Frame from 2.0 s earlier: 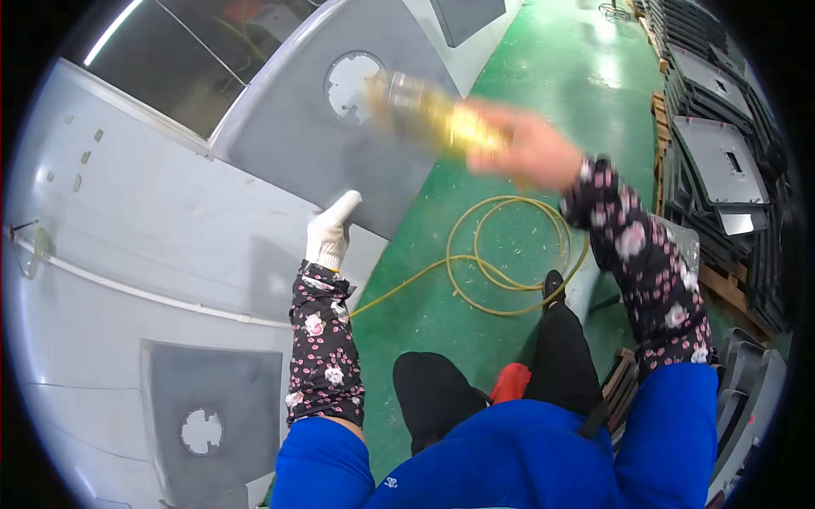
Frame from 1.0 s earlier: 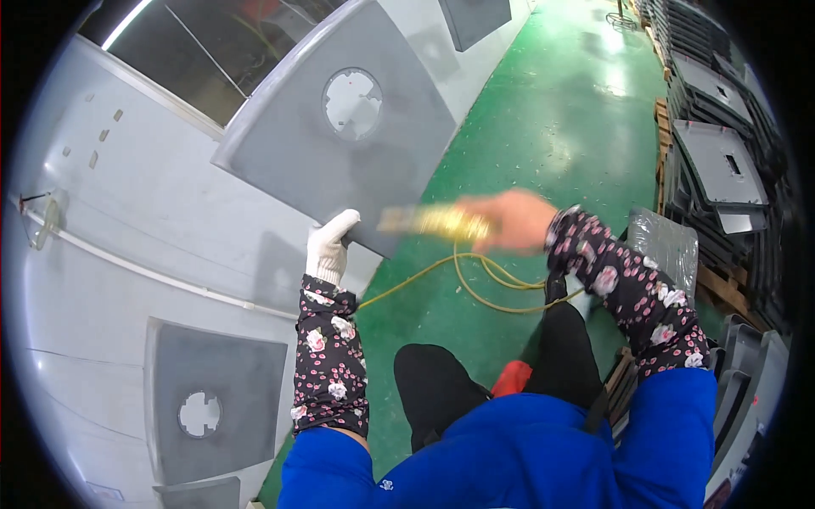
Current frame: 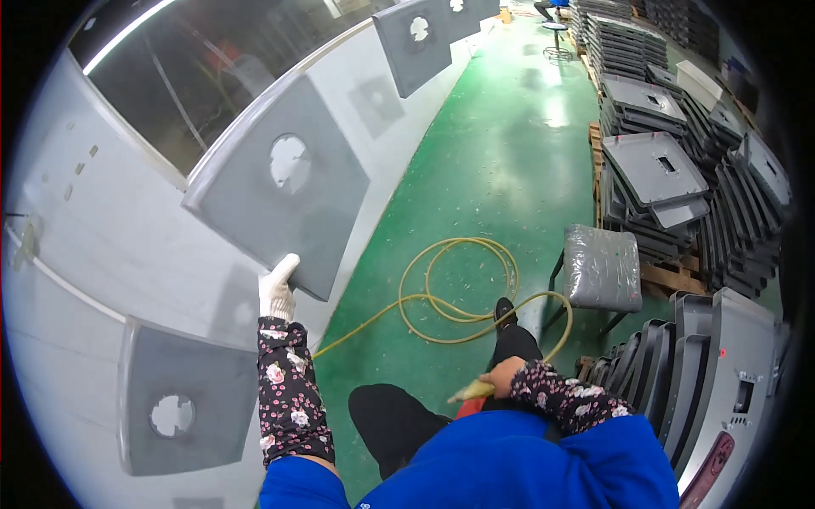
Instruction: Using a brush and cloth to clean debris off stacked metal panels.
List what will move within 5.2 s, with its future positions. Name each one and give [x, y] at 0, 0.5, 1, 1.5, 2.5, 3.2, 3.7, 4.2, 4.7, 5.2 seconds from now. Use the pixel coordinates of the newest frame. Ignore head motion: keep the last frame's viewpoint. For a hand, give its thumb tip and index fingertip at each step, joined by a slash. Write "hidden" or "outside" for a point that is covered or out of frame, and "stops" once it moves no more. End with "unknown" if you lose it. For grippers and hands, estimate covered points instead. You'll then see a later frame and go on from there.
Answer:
brush with yellow taped handle and hose: [476, 389] [480, 382] [476, 379] [482, 358] [405, 261] [469, 352] [466, 366] [463, 366] [468, 356] [496, 370]
gray metal panel with round cutout: [285, 185] [328, 166] [357, 130] [316, 163] [294, 184] [308, 184] [327, 151] [276, 176] stops
left hand: [294, 256]/[290, 253] [253, 216]/[227, 209] [302, 86]/[305, 74] [231, 134]/[249, 131] [227, 163]/[243, 155] [242, 131]/[256, 131] [290, 114]/[279, 99] [432, 383]/[426, 372] [449, 394]/[446, 385] [447, 381]/[437, 367]
right hand: [494, 393]/[483, 380] [502, 393]/[490, 372] [497, 393]/[486, 372] [514, 356]/[480, 349] [443, 265]/[412, 246] [490, 357]/[483, 348] [488, 373]/[476, 363] [489, 374]/[469, 356] [499, 366]/[478, 345] [526, 376]/[499, 357]

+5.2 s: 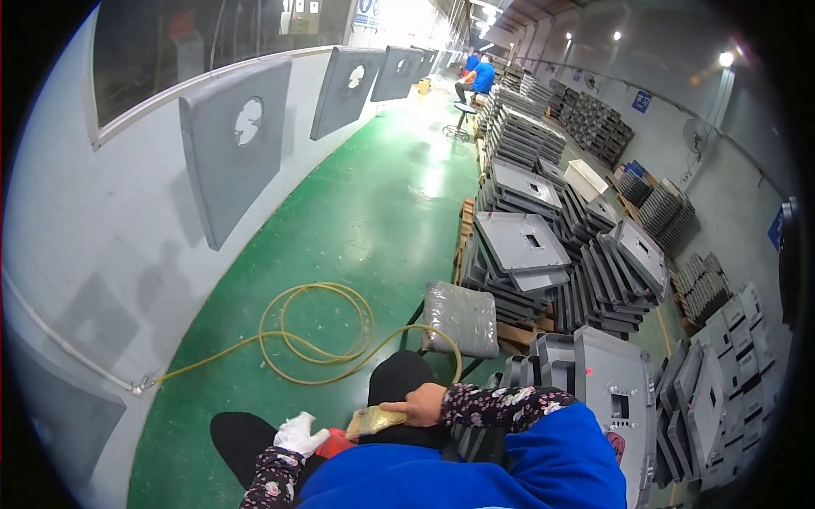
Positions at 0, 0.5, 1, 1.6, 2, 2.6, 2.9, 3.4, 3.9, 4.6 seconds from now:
brush with yellow taped handle and hose: [377, 419] [336, 433] [334, 428] [322, 439] [330, 435] [335, 438] stops
left hand: [326, 432]/[311, 418] [349, 438]/[336, 425] [354, 442]/[349, 412] [315, 440]/[303, 427] [342, 439]/[332, 419] [336, 441]/[330, 430] stops
right hand: [409, 422]/[379, 405] [341, 437]/[343, 424] [338, 433]/[341, 409] [322, 458]/[311, 436] [419, 344]/[418, 323] [571, 300]/[580, 297] [583, 322]/[595, 318] [583, 317]/[589, 316] stops

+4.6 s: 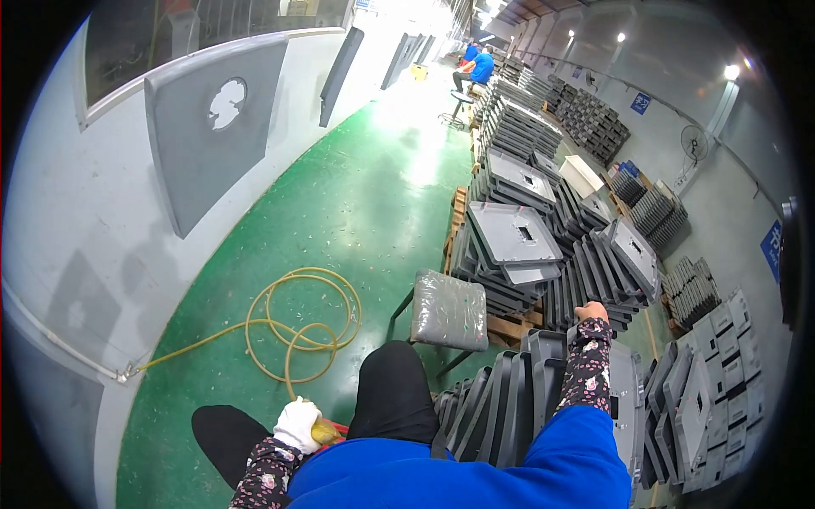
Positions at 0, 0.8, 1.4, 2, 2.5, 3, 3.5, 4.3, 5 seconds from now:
brush with yellow taped handle and hose: [323, 433] [324, 432] [323, 430] [352, 381] [374, 343] [368, 335] [379, 327] stops
left hand: [328, 435]/[318, 425] [326, 435]/[317, 425] [326, 436]/[315, 425] [331, 412]/[320, 404] [314, 429]/[305, 415] [244, 431]/[233, 422] [248, 417]/[241, 413] outside outside
right hand: [580, 312]/[584, 311] [579, 312]/[583, 311] [392, 353]/[401, 330] [325, 405]/[328, 402] [396, 361]/[403, 350] [380, 358]/[397, 342] [394, 347]/[408, 333] stops

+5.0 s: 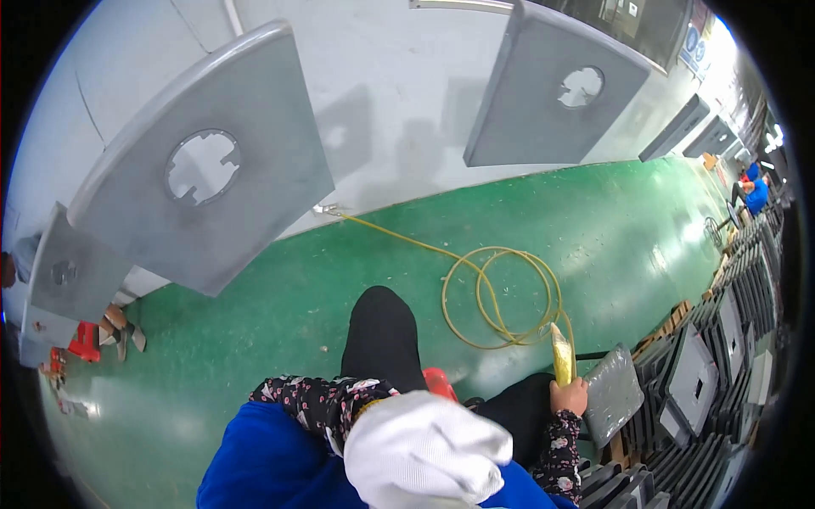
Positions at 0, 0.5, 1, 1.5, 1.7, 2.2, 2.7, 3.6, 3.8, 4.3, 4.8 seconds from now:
brush with yellow taped handle and hose: [563, 358] [561, 356] [560, 352] [566, 336] [566, 356] [565, 357] [562, 355] stops
left hand: outside/[452, 493] outside outside [531, 391]/[544, 363] [452, 361]/[444, 354] [439, 382]/[430, 379] stops

